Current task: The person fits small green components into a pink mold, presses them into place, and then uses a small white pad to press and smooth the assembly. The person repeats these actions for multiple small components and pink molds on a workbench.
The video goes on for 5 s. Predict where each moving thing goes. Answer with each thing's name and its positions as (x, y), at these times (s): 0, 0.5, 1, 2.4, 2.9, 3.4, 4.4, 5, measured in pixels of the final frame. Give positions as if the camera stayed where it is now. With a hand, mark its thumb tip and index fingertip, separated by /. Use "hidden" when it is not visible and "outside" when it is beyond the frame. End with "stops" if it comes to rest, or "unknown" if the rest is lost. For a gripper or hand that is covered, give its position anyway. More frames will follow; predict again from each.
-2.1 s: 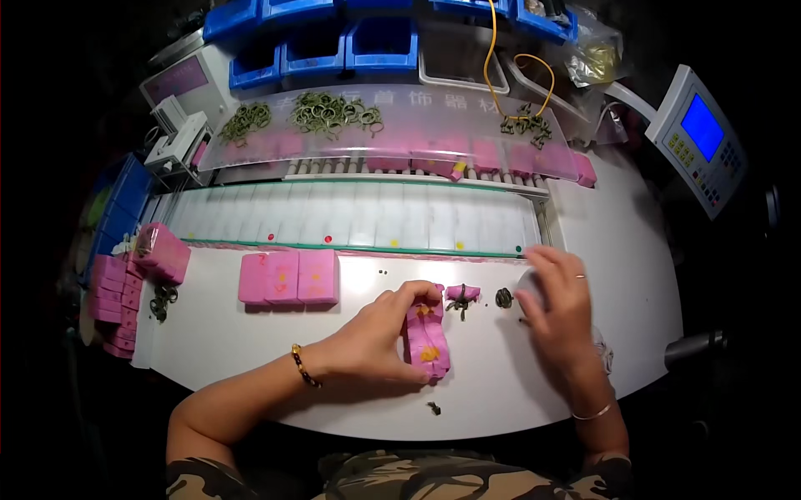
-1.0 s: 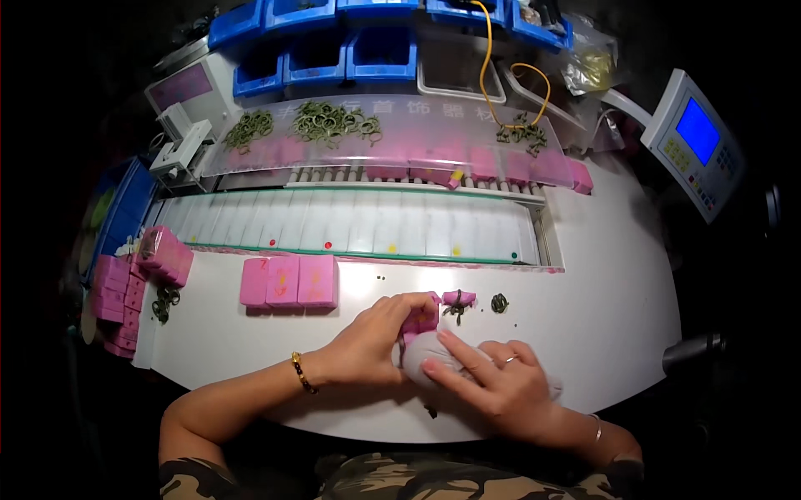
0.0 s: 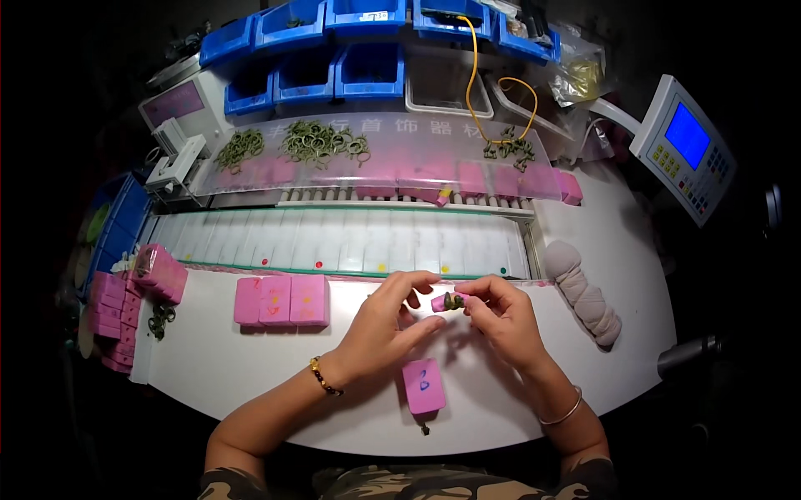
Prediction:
small pink mold core: (447, 302) (445, 301) (484, 274) hidden hidden hidden (473, 323) (455, 343)
green wax ring with stem: (454, 301) (446, 294) (491, 268) (432, 305) (437, 327) hidden hidden hidden
left hand: (435, 319)/(435, 288) (435, 308)/(433, 295) (392, 273)/(412, 270) (441, 316)/(438, 301) (442, 339)/(442, 316) (432, 320)/(438, 308) (437, 319)/(442, 308) (453, 358)/(450, 331)
right hand: (467, 301)/(457, 293) (457, 303)/(455, 298) (499, 278)/(494, 279) (454, 305)/(453, 300) (447, 330)/(446, 319) (581, 127)/(578, 123) (480, 334)/(481, 308) (467, 355)/(471, 349)

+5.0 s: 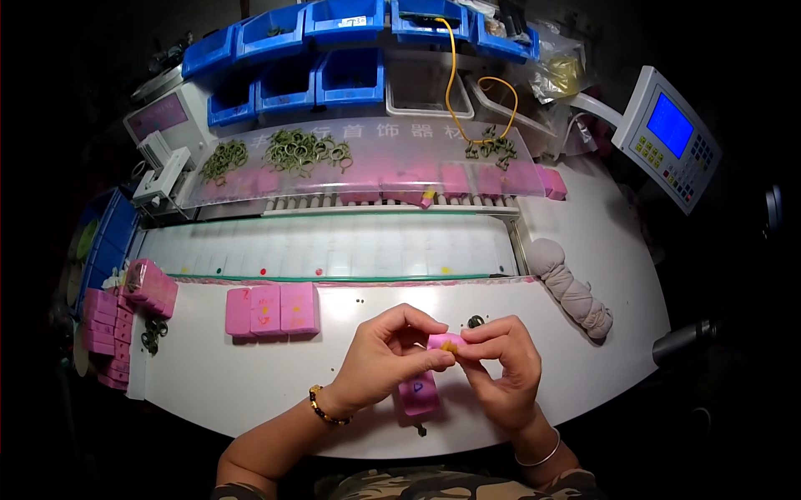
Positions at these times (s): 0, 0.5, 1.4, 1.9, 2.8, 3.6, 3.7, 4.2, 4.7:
pink mold with blue mark: (418, 391) (418, 391) (418, 391) (418, 391) (418, 391) (425, 388) (427, 378) (419, 357) (421, 363)
small pink mold core: (446, 343) (446, 334) (545, 249) (563, 238) (540, 256) (491, 351) (478, 364) (437, 377) (452, 375)
left hand: (444, 358)/(440, 332) (436, 354)/(440, 336) (429, 352)/(429, 317) (410, 342)/(407, 308) (401, 347)/(402, 319) (425, 415)/(432, 378) (426, 408)/(424, 369) (404, 354)/(400, 342) (426, 385)/(416, 355)
right hand: (458, 354)/(461, 348) (445, 364)/(461, 321) (538, 262)/(535, 246) (552, 255)/(559, 228) (535, 265)/(538, 249) (476, 374)/(496, 326) (464, 387)/(484, 339) (432, 392)/(438, 352) (437, 396)/(461, 353)

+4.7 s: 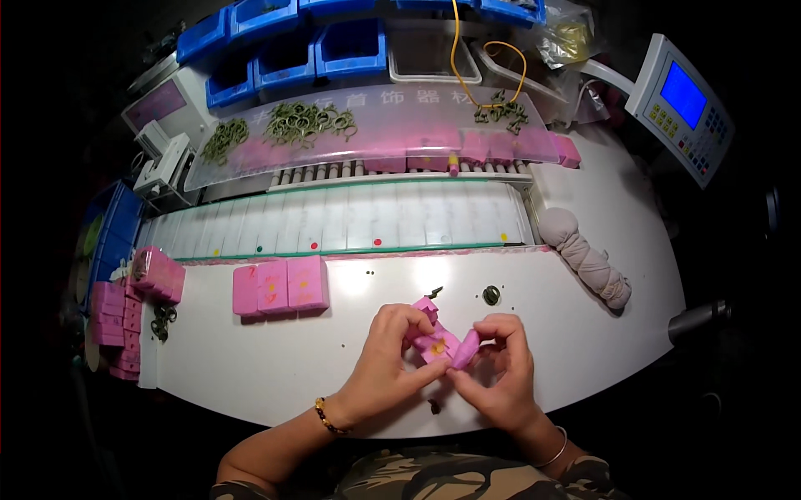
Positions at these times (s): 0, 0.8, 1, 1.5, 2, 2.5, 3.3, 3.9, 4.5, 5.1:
pink mold with blue mark: (433, 337) (441, 346) (447, 346) (449, 346) (436, 320) (430, 307) (231, 250) (156, 222) stops
pink mold with yellow cavity: (428, 157) (428, 157) (428, 157) (428, 157) (428, 157) (428, 157) (428, 157) (428, 157) (443, 167) (451, 283)
left hand: (438, 361)/(427, 329) (444, 373)/(445, 346) (446, 380)/(455, 358) (442, 386)/(453, 367) (421, 335)/(414, 308) (438, 335)/(426, 298) (306, 208)/(277, 183) (415, 177)/(389, 137) (437, 182)/(420, 153) (435, 306)/(430, 263)
right hand: (450, 372)/(475, 327) (433, 367)/(457, 336) (433, 366)/(459, 335) (430, 376)/(453, 323) (441, 340)/(448, 307) (448, 302)/(448, 293) (478, 253)/(470, 243) (487, 251)/(480, 242) (490, 250)/(483, 237) (446, 308)/(467, 255)

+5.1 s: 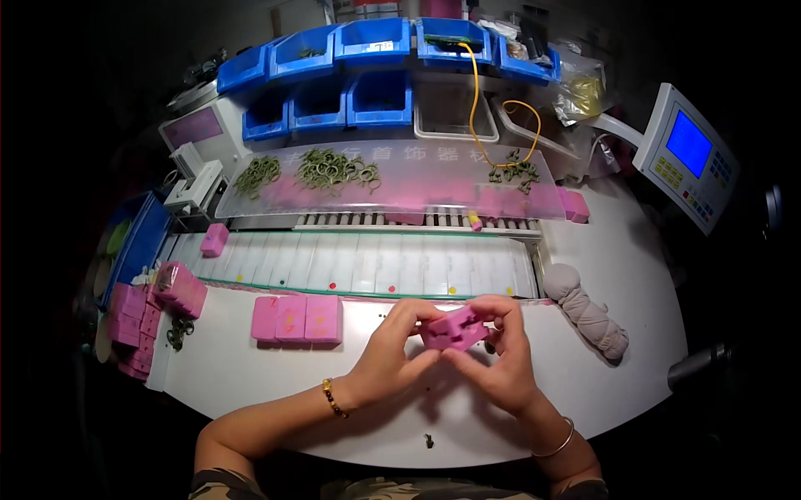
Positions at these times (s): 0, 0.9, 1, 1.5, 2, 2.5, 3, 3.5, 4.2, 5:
pink mold with yellow cavity: (453, 330) (412, 374) (414, 373) (418, 377) (416, 376) stops
yellow and pink mold core: (474, 220) (474, 220) (474, 220) (478, 222) (474, 220) (463, 234) (435, 365) (418, 381) (413, 383) (410, 379)
left hand: (440, 350)/(439, 312) (400, 359)/(409, 349) (412, 380)/(414, 352) (428, 415)/(419, 347) (424, 417)/(414, 348) stops
right hand: (449, 352)/(473, 306) (434, 420)/(434, 407) (440, 421)/(435, 407) (481, 241)/(487, 229) (469, 230)/(479, 220) (474, 237)/(471, 233) (457, 363)/(448, 355) (445, 388)/(423, 369) (443, 386)/(424, 380) (434, 384)/(412, 360)

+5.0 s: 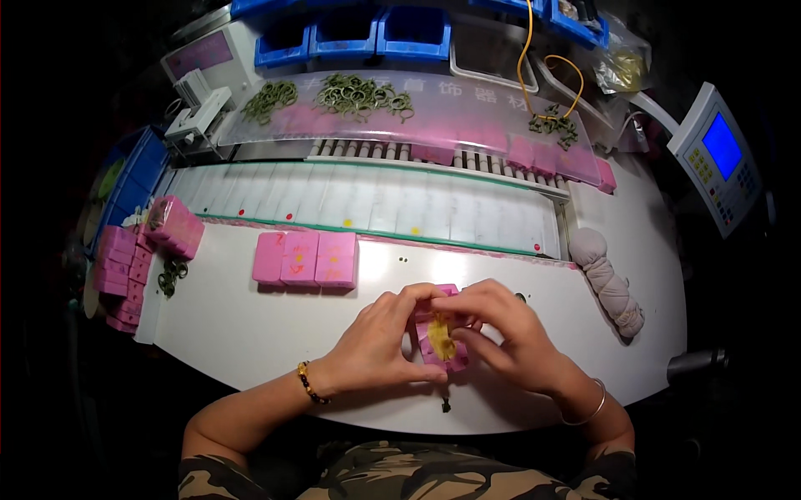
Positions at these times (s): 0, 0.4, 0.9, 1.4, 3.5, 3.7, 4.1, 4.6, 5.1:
pink mold with yellow cavity: (441, 330) (440, 330) (438, 329) (439, 330) (437, 290) (291, 167) (248, 157) (240, 147) (240, 147)
pink mold with orange cavity: (432, 151) (432, 151) (432, 151) (432, 151) (432, 151) (432, 151) (432, 151) (435, 153) (477, 206)
left hand: (442, 376)/(437, 294) (445, 378)/(439, 294) (446, 378)/(439, 296) (446, 379)/(440, 297) (438, 318)/(427, 280) (344, 218)/(324, 199) (283, 181)/(262, 169) (430, 163)/(410, 142) (456, 217)/(454, 207)
right hand: (459, 342)/(439, 312) (463, 340)/(457, 325) (456, 349)/(447, 342) (455, 357)/(438, 339) (464, 293)/(461, 285) (474, 290)/(468, 278) (473, 292)/(468, 281) (482, 287)/(477, 277) (502, 274)/(509, 251)

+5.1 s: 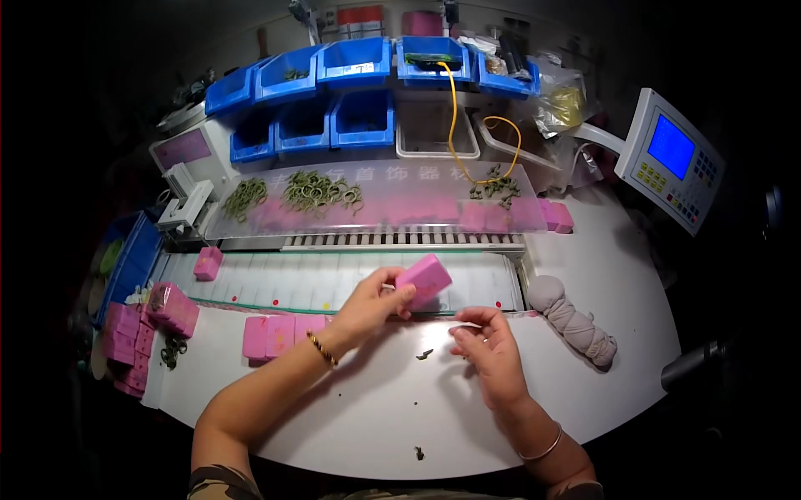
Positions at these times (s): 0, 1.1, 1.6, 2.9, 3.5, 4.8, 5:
pink mold with orange cavity: (423, 280) (406, 382) (401, 378) (405, 374) (408, 383) stops
pink core with dark green ring: hidden hidden (412, 377) (417, 377) (450, 342) hidden hidden
left hand: (411, 289)/(410, 279) (399, 398)/(410, 370) (393, 374)/(395, 362) (419, 415)/(417, 341) (423, 421)/(412, 362) (422, 422)/(410, 369) (421, 421)/(409, 370)
right hand: (455, 335)/(462, 313) (433, 395)/(425, 385) (430, 396)/(423, 394) (401, 393)/(423, 333) (446, 355)/(452, 332) (422, 335)/(418, 333) (417, 348)/(412, 339)

